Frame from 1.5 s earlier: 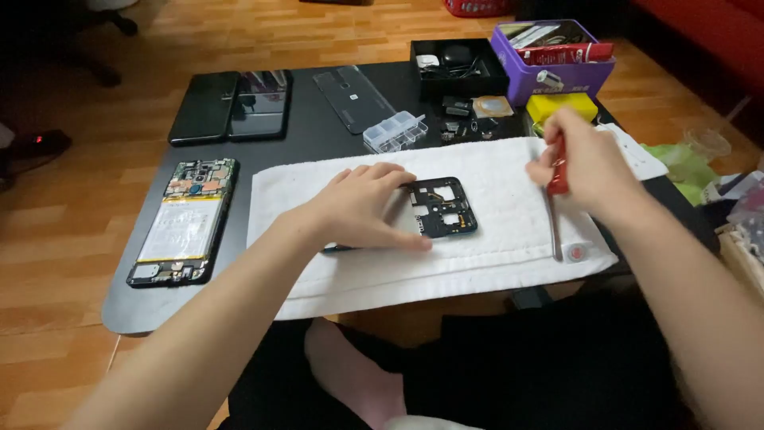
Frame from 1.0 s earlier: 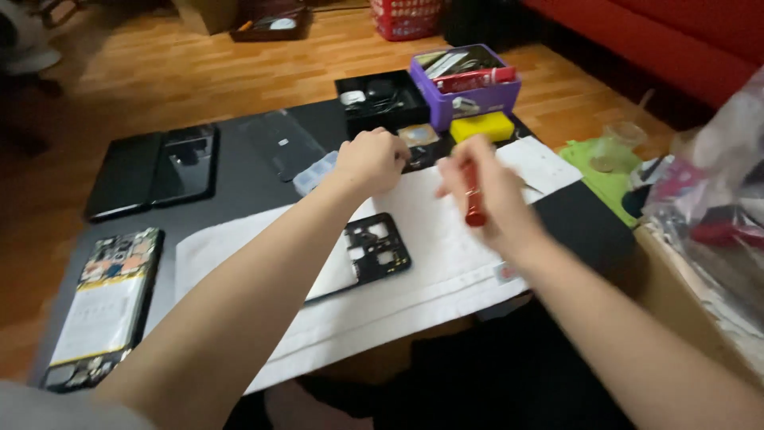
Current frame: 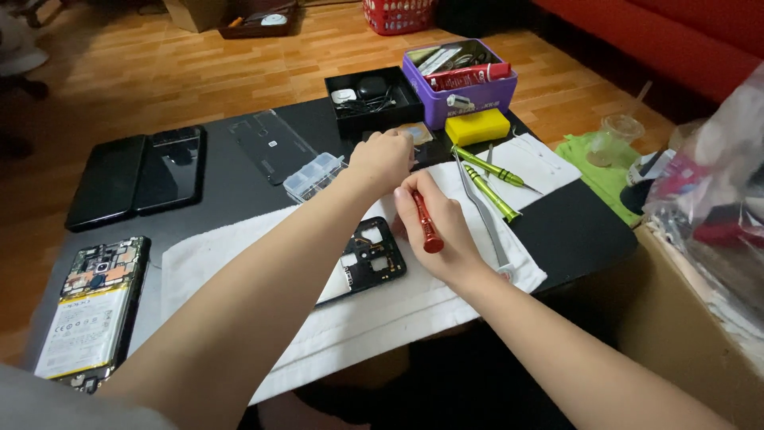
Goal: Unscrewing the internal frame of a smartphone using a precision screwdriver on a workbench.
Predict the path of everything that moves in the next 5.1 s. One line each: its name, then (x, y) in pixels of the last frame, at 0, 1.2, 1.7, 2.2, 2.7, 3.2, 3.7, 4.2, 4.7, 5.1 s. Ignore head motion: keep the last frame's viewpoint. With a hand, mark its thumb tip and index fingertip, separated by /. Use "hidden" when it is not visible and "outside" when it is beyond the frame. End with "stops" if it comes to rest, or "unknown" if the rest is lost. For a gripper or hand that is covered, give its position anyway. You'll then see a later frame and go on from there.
red precision screwdriver: (424, 217) (433, 215) (434, 216) (415, 226) (406, 236) (406, 239) (401, 239) (386, 259) (380, 253) (389, 253)
left hand: (409, 166)/(405, 160) (417, 167)/(426, 157) (376, 176)/(377, 162) (364, 245)/(369, 235) (370, 240)/(372, 234) (344, 247)/(360, 236) (333, 256)/(348, 237) (329, 254)/(345, 231) (331, 261)/(351, 241) (314, 224)/(321, 214)
right hand: (398, 189)/(398, 206) (409, 185)/(406, 204) (408, 186)/(406, 201) (384, 224)/(391, 214) (371, 257)/(379, 222) (373, 252)/(379, 230) (374, 248)/(375, 229) (395, 269)/(373, 257) (383, 265)/(369, 239) (383, 258)/(377, 241)

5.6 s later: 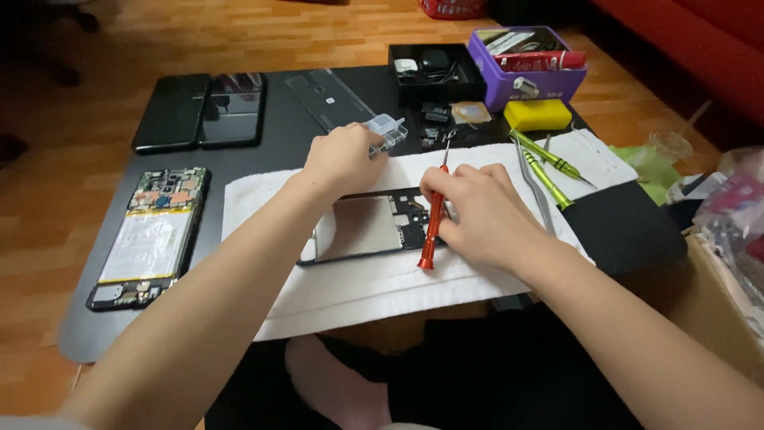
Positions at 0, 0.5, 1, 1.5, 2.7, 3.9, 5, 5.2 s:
red precision screwdriver: (436, 215) (434, 215) (435, 214) (436, 214) (439, 211) (507, 142) (479, 125) (471, 139)
left hand: (380, 157)/(383, 144) (375, 149)/(380, 146) (377, 149)/(383, 141) (379, 150)/(382, 146) (355, 124)/(360, 127) (416, 177)/(405, 159) (431, 200)/(433, 179) (416, 207)/(433, 182)
right hand: (446, 221)/(432, 204) (446, 222)/(432, 207) (443, 225)/(428, 202) (443, 227)/(431, 205) (436, 224)/(438, 203) (469, 133)/(454, 149) (435, 151)/(443, 159) (430, 166)/(441, 172)

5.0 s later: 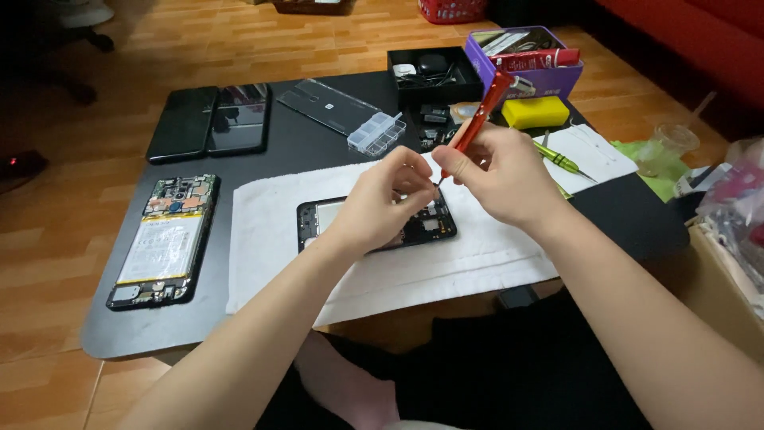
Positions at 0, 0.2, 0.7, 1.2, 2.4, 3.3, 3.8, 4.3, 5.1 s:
red precision screwdriver: (474, 123) (467, 137) (461, 149) (457, 153) (432, 153) (425, 160) (432, 150) (428, 149) (428, 158)
left hand: (431, 198)/(432, 177) (417, 205)/(433, 181) (415, 210)/(431, 178) (423, 217)/(427, 177) (425, 216)/(425, 185) (431, 215)/(422, 172) (433, 215)/(424, 173) (427, 217)/(423, 177) (424, 216)/(425, 192)
right hand: (431, 149)/(441, 158) (428, 164)/(440, 170) (427, 171)/(439, 179) (423, 174)/(434, 181) (442, 171)/(424, 101) (414, 176)/(418, 108) (435, 176)/(429, 97) (411, 183)/(424, 103) (432, 182)/(421, 111)

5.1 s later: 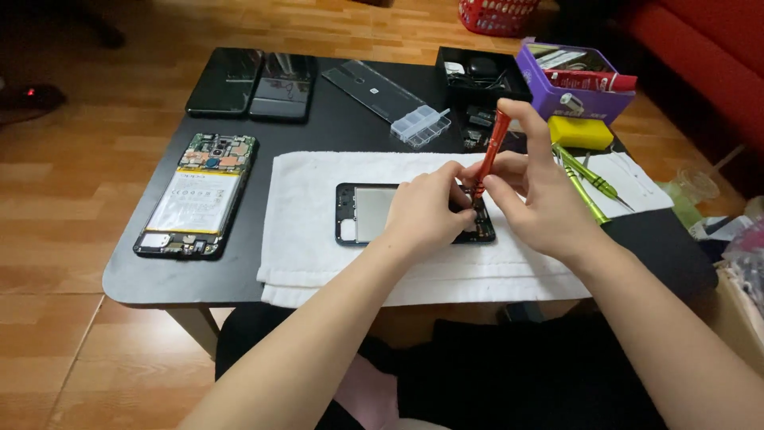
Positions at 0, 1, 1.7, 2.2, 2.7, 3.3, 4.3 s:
left hand: (464, 215)/(468, 192) (468, 220)/(471, 192) (463, 217)/(464, 199) (464, 217)/(470, 198) (464, 216)/(479, 186) (481, 201)/(472, 192) (486, 197)/(477, 192)
right hand: (489, 180)/(495, 107) (461, 188)/(500, 103) (472, 182)/(509, 101) (477, 179)/(497, 102) (492, 176)/(494, 100) (467, 177)/(494, 98) (473, 154)/(480, 158)

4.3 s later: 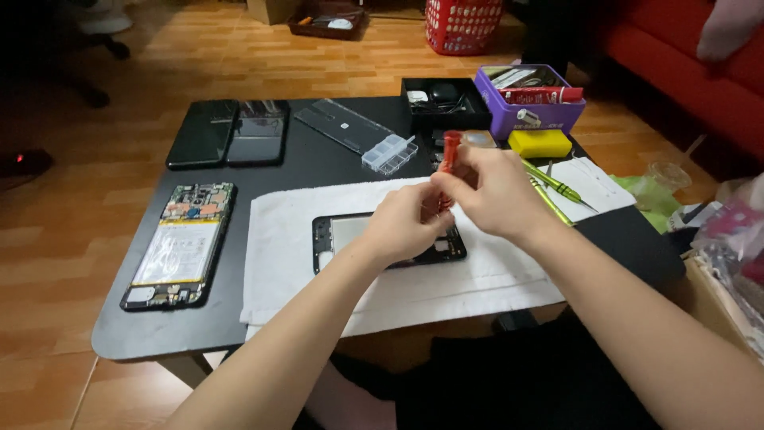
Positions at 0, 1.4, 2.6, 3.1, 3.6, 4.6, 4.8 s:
red precision screwdriver: (446, 171) (458, 177) (454, 178) (465, 176) (461, 182) (448, 178) (451, 180)
left hand: (451, 216)/(444, 211) (434, 231)/(446, 200) (450, 212)/(441, 204) (460, 219)/(449, 207) (456, 232)/(445, 210) (453, 225)/(439, 209) (448, 229)/(444, 213)
right hand: (434, 178)/(441, 180) (449, 193)/(448, 183) (433, 195)/(448, 195) (452, 194)/(448, 188) (449, 190)/(451, 188) (437, 194)/(439, 180) (446, 196)/(443, 183)

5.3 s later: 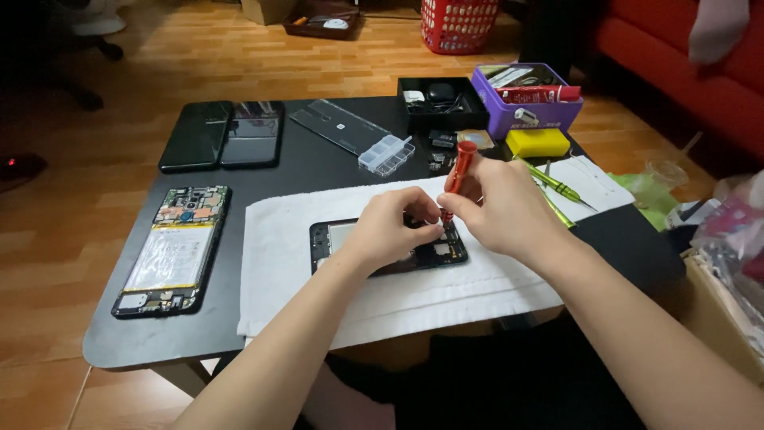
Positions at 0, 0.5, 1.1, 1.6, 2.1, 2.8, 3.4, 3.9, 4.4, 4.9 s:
left hand: (438, 232)/(437, 218) (454, 229)/(439, 218) (445, 230)/(440, 227) (445, 235)/(440, 225) (453, 232)/(443, 220) (455, 226)/(447, 216) (458, 227)/(446, 213) (452, 216)/(442, 207) (453, 218)/(443, 209) (429, 227)/(428, 208)
right hand: (446, 200)/(447, 190) (436, 197)/(453, 201) (452, 191)/(445, 179) (453, 192)/(441, 191) (439, 183)/(448, 183) (455, 193)/(442, 178) (440, 185)/(451, 178) (431, 188)/(445, 183) (445, 191)/(437, 172) (438, 192)/(456, 195)

